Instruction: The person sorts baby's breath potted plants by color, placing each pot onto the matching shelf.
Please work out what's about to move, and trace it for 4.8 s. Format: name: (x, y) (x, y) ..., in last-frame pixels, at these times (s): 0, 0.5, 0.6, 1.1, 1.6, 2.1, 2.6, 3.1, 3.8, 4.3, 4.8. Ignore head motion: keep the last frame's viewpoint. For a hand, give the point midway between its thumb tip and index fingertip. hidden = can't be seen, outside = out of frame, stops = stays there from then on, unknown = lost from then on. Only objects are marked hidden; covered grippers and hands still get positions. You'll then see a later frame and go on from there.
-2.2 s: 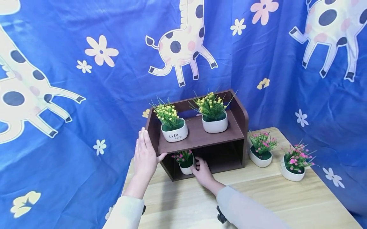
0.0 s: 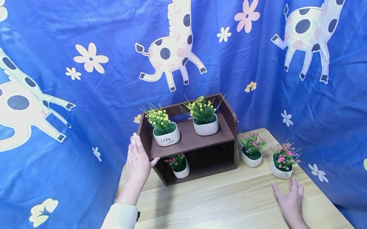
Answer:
white pot with pink flowers: (283, 164) (283, 164) (283, 164) (283, 164) (283, 164) (283, 163) (284, 164) (282, 164) (275, 170) (266, 175) (249, 180)
right hand: (276, 182) (282, 174) (281, 173) (280, 169) (278, 168) (278, 168) (277, 168) (275, 168) (270, 174) (258, 180) (241, 187)

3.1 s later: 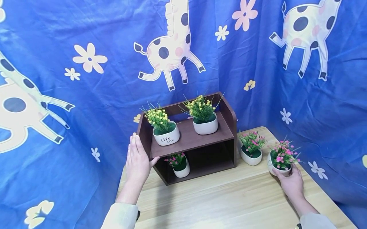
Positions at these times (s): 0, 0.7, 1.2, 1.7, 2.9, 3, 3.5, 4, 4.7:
white pot with pink flowers: (282, 162) (275, 168) (265, 173) (249, 178) (218, 174) (216, 173) (210, 170) (206, 167) (205, 166)
right hand: (275, 166) (270, 172) (258, 178) (241, 185) (211, 180) (209, 179) (203, 173) (200, 171) (201, 168)

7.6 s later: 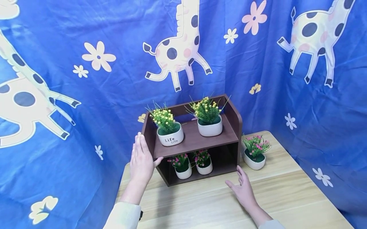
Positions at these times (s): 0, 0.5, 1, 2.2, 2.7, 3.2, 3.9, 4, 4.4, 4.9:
white pot with pink flowers: (255, 155) (255, 155) (255, 155) (255, 154) (255, 154) (255, 154) (256, 156) (256, 156) (259, 159) (261, 163)
right hand: (223, 174) (248, 173) (263, 169) (252, 161) (251, 160) (250, 159) (251, 161) (251, 162) (253, 164) (256, 168)

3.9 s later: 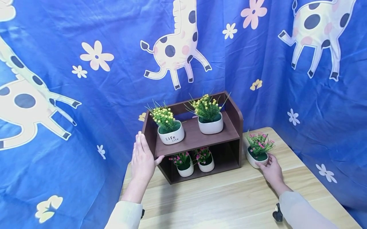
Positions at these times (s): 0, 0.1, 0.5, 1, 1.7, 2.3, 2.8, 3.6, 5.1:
white pot with pink flowers: (258, 153) (258, 153) (261, 156) (263, 160) (253, 171) (235, 171) (230, 168) (227, 162) (224, 157)
right hand: (253, 158) (253, 159) (255, 161) (258, 165) (248, 178) (231, 178) (225, 175) (221, 168) (218, 160)

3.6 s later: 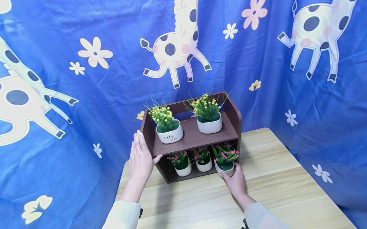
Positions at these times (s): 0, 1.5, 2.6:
right hand: (219, 168) (216, 160) (216, 158)

